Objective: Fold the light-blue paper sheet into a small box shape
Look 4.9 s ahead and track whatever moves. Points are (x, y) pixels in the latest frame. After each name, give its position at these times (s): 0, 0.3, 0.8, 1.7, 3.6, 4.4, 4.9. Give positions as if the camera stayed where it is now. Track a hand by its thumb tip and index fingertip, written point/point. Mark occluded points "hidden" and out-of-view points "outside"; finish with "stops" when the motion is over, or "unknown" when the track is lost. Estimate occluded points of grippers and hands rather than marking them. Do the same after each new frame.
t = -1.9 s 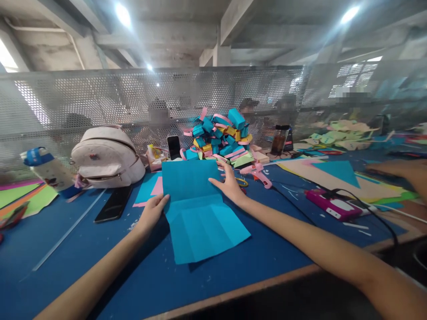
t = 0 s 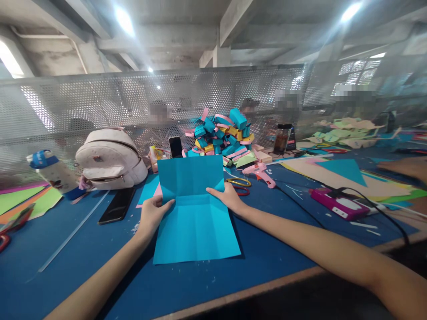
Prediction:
left hand: (177, 200)/(174, 199) (177, 202)/(167, 209) (179, 205)/(170, 206) (177, 203)/(173, 207) (183, 202)/(180, 191) (177, 197)/(174, 192) (178, 196)/(174, 193)

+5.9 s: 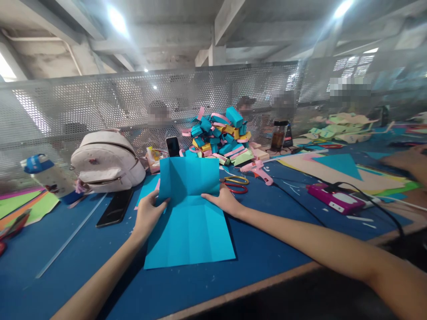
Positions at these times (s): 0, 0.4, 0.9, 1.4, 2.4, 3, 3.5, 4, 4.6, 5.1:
light-blue creased paper sheet: (189, 213) (191, 215) (188, 224) (188, 226) (192, 232) (181, 190) (179, 191) (180, 189) (179, 184) (177, 183)
right hand: (202, 193)/(202, 190) (200, 194)/(200, 190) (198, 201)/(201, 203) (197, 204)/(201, 205) (197, 209)/(206, 206) (170, 238)/(174, 216) (180, 211)/(177, 212) (179, 211)/(174, 203) (179, 204)/(193, 201) (179, 206)/(193, 202)

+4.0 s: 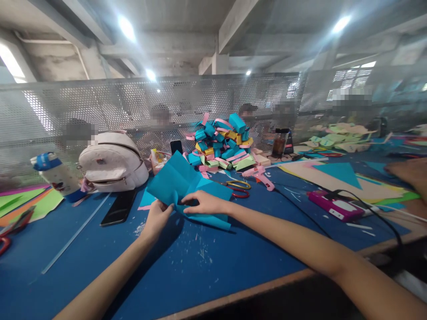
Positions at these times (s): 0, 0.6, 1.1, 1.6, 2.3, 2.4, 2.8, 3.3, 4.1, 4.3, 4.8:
light-blue creased paper sheet: (185, 190) (185, 186) (183, 185) (184, 189) (192, 194) (192, 196) (194, 200) (194, 198) (203, 211) (208, 211) (209, 209)
left hand: (181, 203)/(177, 201) (181, 205)/(182, 192) (180, 205)/(184, 192) (177, 198)/(183, 192) (183, 208)/(182, 190) (185, 208)/(183, 191) (187, 212)/(189, 198) (188, 209)/(192, 208) (185, 209)/(193, 203) (185, 206)/(190, 196) (187, 208)/(197, 200)
right hand: (184, 212)/(178, 204) (185, 205)/(198, 202) (185, 206)/(198, 203) (185, 212)/(196, 210) (182, 205)/(183, 206) (183, 204)/(182, 203) (181, 204)/(182, 202) (182, 204)/(181, 198) (182, 200)/(182, 199) (183, 195)/(186, 192) (183, 195)/(185, 192)

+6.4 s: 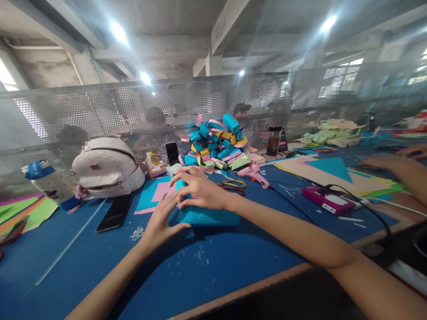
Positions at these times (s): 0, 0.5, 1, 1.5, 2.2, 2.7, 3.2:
light-blue creased paper sheet: (204, 213) (208, 219) (183, 177) (184, 230) (189, 224) (189, 214) (188, 212)
left hand: (190, 223)/(186, 195) (181, 211)/(190, 202) outside/(303, 313) (191, 223)/(201, 211) (200, 225)/(211, 214) (200, 224)/(210, 217) (198, 227)/(209, 220)
right hand: (178, 206)/(180, 203) (178, 204)/(180, 202) (196, 149)/(200, 151) (202, 212)/(208, 214) (215, 208)/(217, 211) stops

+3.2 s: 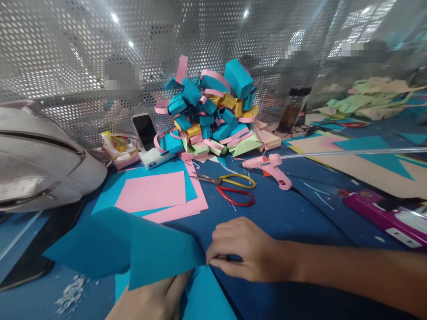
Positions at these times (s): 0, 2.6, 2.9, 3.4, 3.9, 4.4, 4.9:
light-blue creased paper sheet: (155, 262) (154, 269) (150, 276) (153, 301) (152, 318) stops
left hand: (175, 289)/(196, 267) (193, 313)/(199, 272) outside/(197, 289) outside outside/(7, 265) (42, 308)/(68, 281) (106, 307)/(112, 292)
right hand: (213, 261)/(211, 263) (212, 289)/(208, 272) (212, 289)/(206, 274) (212, 300)/(207, 281) (211, 306)/(209, 286) (210, 305)/(215, 288) (202, 305)/(211, 296)

